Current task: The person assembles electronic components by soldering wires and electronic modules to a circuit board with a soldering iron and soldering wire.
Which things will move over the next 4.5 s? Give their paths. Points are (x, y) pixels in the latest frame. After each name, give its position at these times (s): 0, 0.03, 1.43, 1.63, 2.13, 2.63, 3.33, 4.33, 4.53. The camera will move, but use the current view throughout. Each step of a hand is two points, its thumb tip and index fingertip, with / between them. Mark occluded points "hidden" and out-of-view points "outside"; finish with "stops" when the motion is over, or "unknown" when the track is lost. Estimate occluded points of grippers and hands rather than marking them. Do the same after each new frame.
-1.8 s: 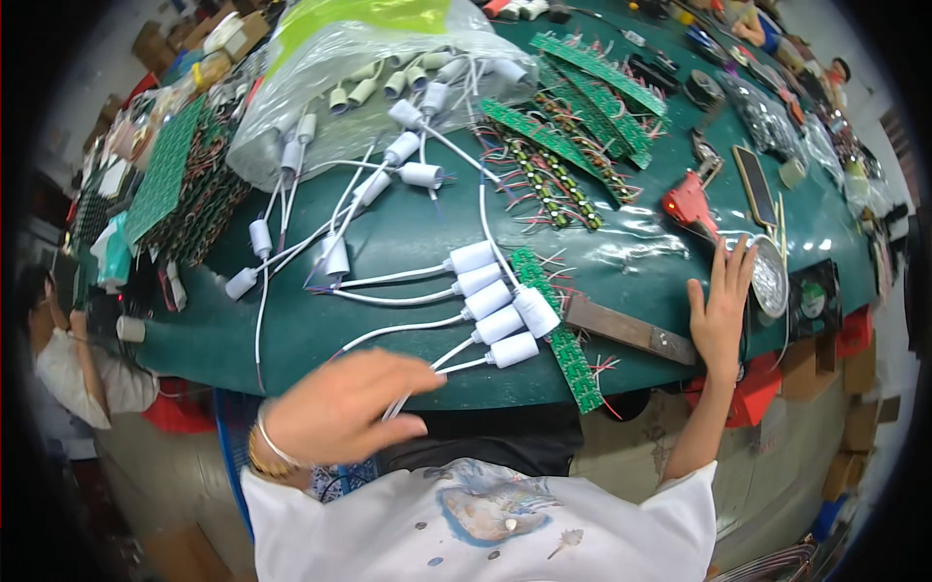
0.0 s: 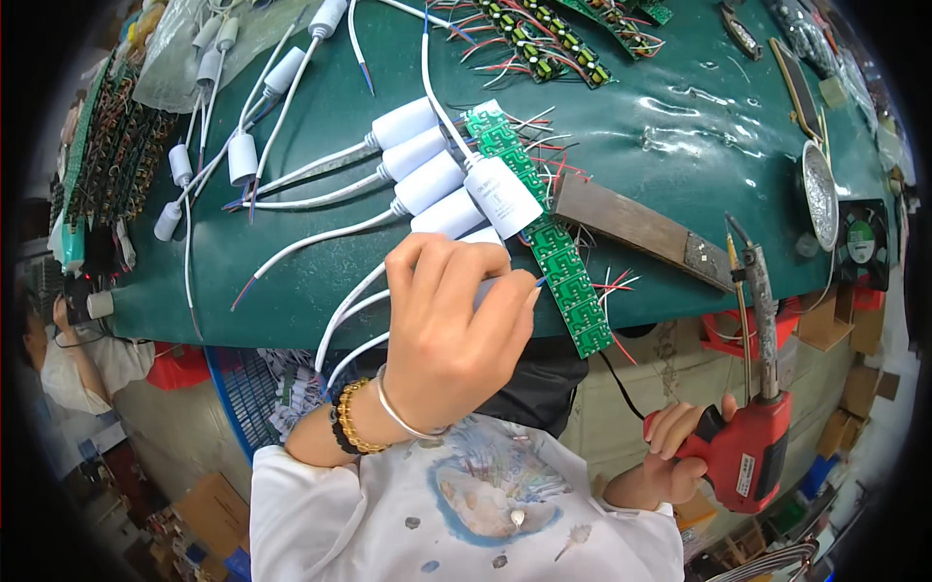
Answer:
red soldering gun: (751, 436) (748, 436) (701, 442) (711, 440) (711, 428) (714, 431) (704, 441) (707, 439) (721, 435)
white lamp socket with cable: (489, 290) (491, 290) (496, 266) (495, 267) (491, 268) (487, 269) (498, 258) (503, 259) (505, 254)
left hand: (507, 299)/(519, 287) (510, 296)/(522, 283) (526, 276)/(522, 266) (525, 276)/(522, 266) (524, 275)/(520, 265) (520, 276)/(519, 266) (520, 287)/(519, 278) stops
right hand: (698, 476)/(735, 379) (697, 477)/(732, 381) (685, 519)/(645, 451) (680, 519)/(655, 435) (687, 500)/(672, 402) (685, 513)/(664, 414) (692, 511)/(663, 423) (681, 504)/(670, 405) (696, 498)/(679, 400)

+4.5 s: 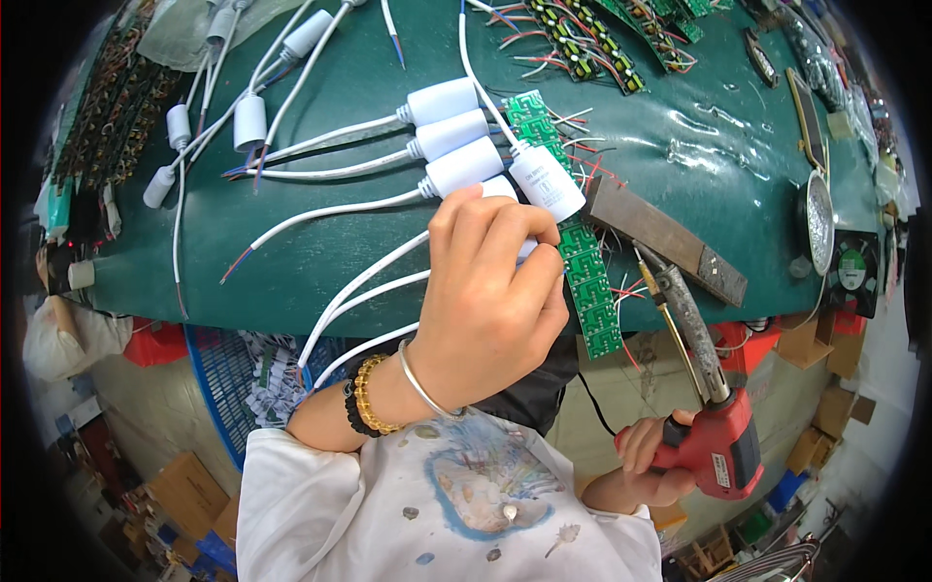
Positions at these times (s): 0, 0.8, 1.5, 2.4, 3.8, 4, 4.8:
red soldering gun: (724, 439) (731, 407) (732, 433) (735, 435) (708, 459) (702, 454) (688, 466)
white lamp socket with cable: (527, 250) (517, 272) stops
white lamp socket with cable: (250, 122) (250, 122) (435, 406) hidden (545, 316) hidden hidden
left hand: (539, 283)/(544, 278) (221, 153)/(213, 124) (408, 417)/(420, 386) (534, 348)/(546, 325) (540, 299)/(540, 290) unknown
right hand: (690, 499)/(676, 405) (712, 449)/(697, 370) (702, 484)/(689, 391) (707, 498)/(692, 399) (680, 520)/(672, 430) (674, 518)/(662, 431) (649, 477)/(643, 467)

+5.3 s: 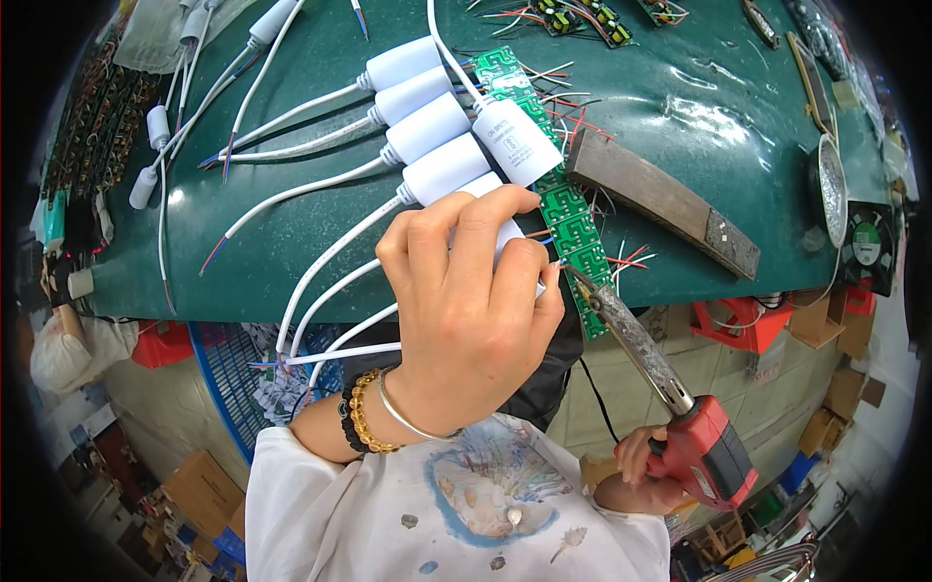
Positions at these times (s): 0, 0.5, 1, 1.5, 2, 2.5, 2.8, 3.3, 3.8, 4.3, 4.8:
red soldering gun: (708, 448) (713, 444) (724, 435) (730, 419) (740, 398) (728, 407) (702, 386) (693, 397) (682, 421) (699, 477) (714, 462)
white lamp socket with cable: hidden (535, 289) (532, 291) (532, 290) (513, 310) stops
white lamp socket with cable: (272, 20) (272, 20) (272, 20) (272, 20) (272, 20) (247, 54) (224, 91) (171, 232) (385, 334) (515, 379) (574, 395)
white lamp socket with cable: outside outside outside outside outside outside hidden (406, 7) stops
right hand: (668, 520)/(645, 429) (681, 511)/(668, 409) (683, 510)/(668, 406) (698, 484)/(675, 380) (719, 450)/(694, 357) (702, 462)/(682, 377) (681, 448)/(653, 358) (643, 426)/(660, 360) (598, 427)/(609, 381) (615, 425)/(641, 413) (615, 398)/(619, 401)

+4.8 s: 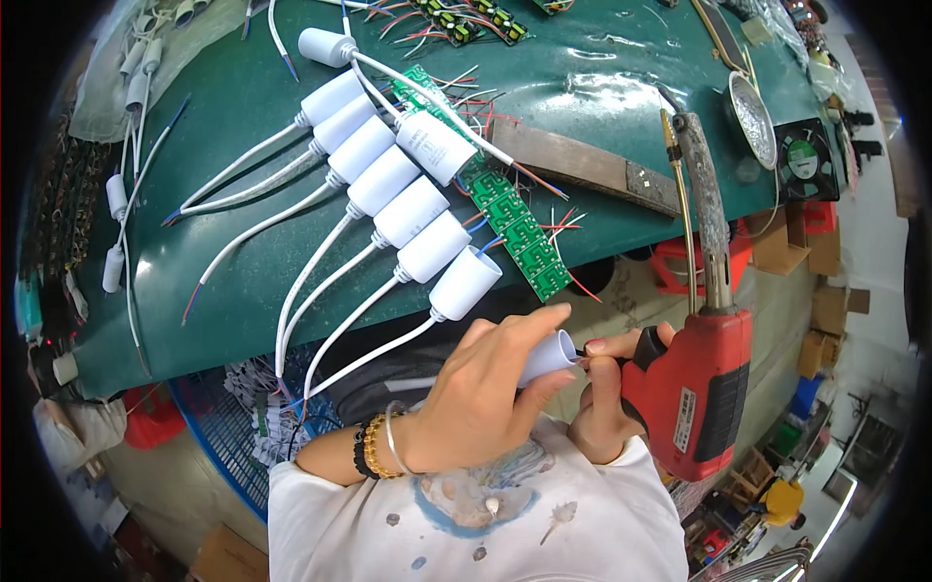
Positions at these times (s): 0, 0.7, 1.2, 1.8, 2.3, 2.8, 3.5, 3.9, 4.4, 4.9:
red soldering gun: (702, 386) (673, 358) (713, 375) (712, 415) (689, 394) (693, 397) (718, 393) (736, 352) (731, 347) (733, 362)
white lamp socket with cable: (548, 356) (531, 352) (505, 282) hidden hidden hidden hidden (468, 258) (470, 255) (490, 296)
left hand: (557, 369)/(556, 330) (542, 354)/(544, 337) (496, 287)/(500, 272) (497, 277)/(497, 265) (498, 283)/(496, 265) (495, 281)/(493, 264) (493, 283)/(493, 267) (487, 293)/(493, 275) (488, 289)/(494, 273) (427, 276)/(423, 213)
right hand: (589, 353)/(593, 353) (563, 339)/(566, 337) (609, 364)/(667, 319) (676, 471)/(658, 388) (652, 469)/(616, 404) (671, 456)/(630, 393) (688, 446)/(666, 369) (710, 400)/(691, 326) (708, 395)/(685, 323) (708, 395)/(691, 332)

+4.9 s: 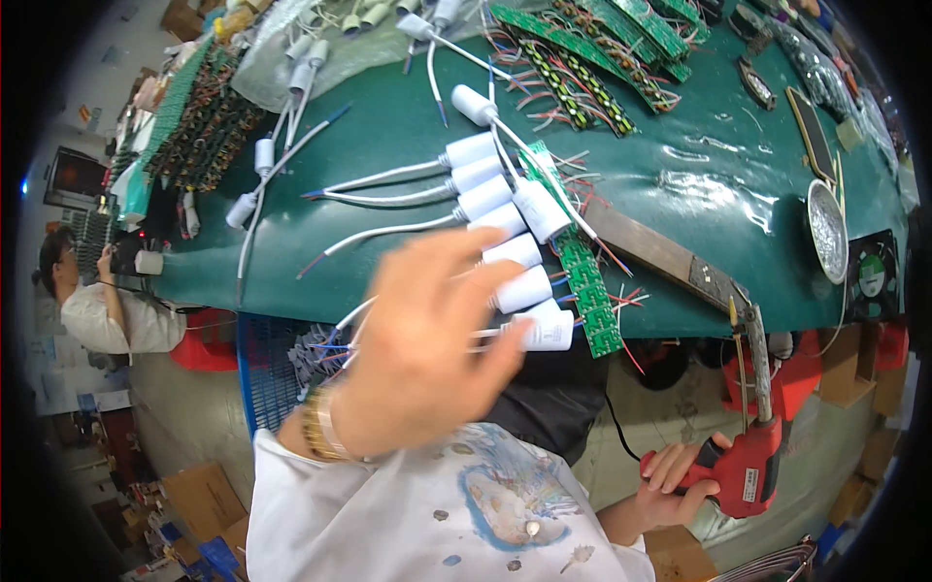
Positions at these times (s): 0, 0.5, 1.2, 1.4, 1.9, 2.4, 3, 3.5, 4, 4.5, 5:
red soldering gun: (750, 466) (739, 475) (727, 469) (724, 470) (723, 504) (701, 511) (713, 505) (727, 516) (704, 502) (717, 497) (750, 412)
white lamp socket with cable: (473, 105) (450, 67) (498, 380) (527, 372) hidden hidden hidden hidden hidden hidden hidden
left hand: (501, 307)/(509, 258) (466, 51)/(461, 53) (540, 396)/(549, 383) (544, 384)/(550, 370) (555, 352)/(557, 346) (558, 354)/(559, 345) (558, 354)/(558, 345) (564, 355)/(563, 346) stops
right hand: (716, 492)/(720, 429) (702, 498)/(711, 434) (680, 499)/(689, 429) (673, 510)/(681, 432) (675, 535)/(686, 481) (655, 564)/(645, 494) (679, 552)/(672, 472) (674, 563)/(683, 506) (668, 552)/(655, 481) (679, 546)/(670, 466) (691, 392)/(729, 373)

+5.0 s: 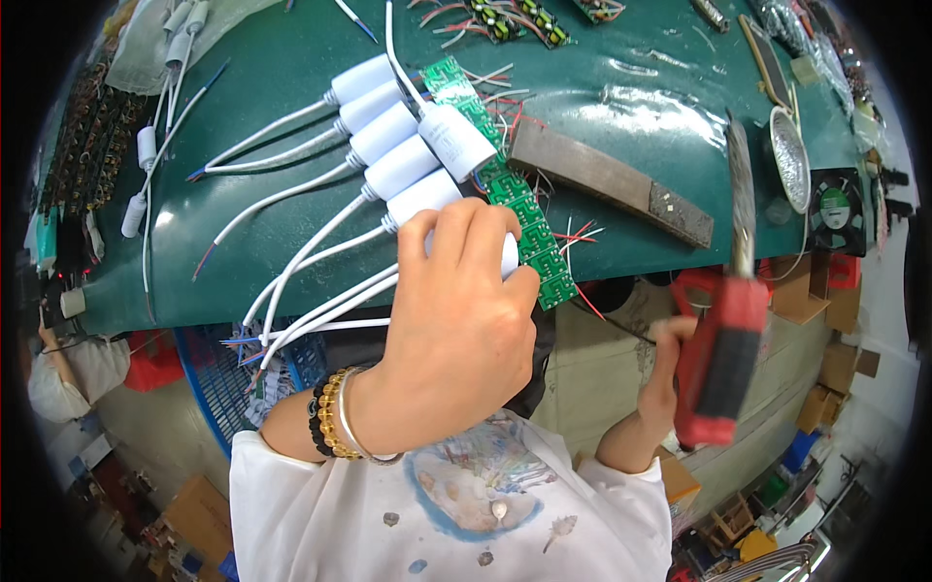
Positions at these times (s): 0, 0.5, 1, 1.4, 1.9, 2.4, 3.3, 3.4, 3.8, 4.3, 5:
red soldering gun: (721, 349) (583, 181) (612, 151) (616, 127) (633, 98) (656, 111) (608, 168) (605, 165) (635, 181) (593, 200) (641, 193)
green circuit board strip with white sockets attached: (505, 185) (505, 185) (507, 182) hidden (135, 485) (254, 397) hidden hidden hidden hidden hidden
white lamp socket with cable: (505, 255) (505, 255) (511, 265) (99, 280) hidden hidden hidden hidden hidden hidden hidden
white lamp socket with cable: hidden (478, 314) (483, 320) (92, 389) (175, 535) hidden hidden hidden hidden hidden hidden
green circuit board strip: hidden outside outside outside outside outside outside outside (422, 161) (471, 174) (498, 172)
left hand: (503, 308)/(505, 294) (464, 308)/(463, 215) (459, 311)/(414, 202) (92, 379)/(96, 352) (160, 518)/(158, 510) (251, 411)/(241, 406) outside outside (319, 135)/(349, 94) (426, 265)/(459, 202) (181, 201)/(154, 172)
right hand: (653, 329)/(694, 307) (637, 211)/(626, 141) (635, 194)/(657, 138) (636, 170)/(649, 119) (663, 142)/(668, 96) (677, 161)/(680, 110) (611, 186)/(657, 158) (612, 184)/(660, 155) (609, 200)/(679, 165) (625, 222)/(642, 168) (627, 211)/(681, 169)

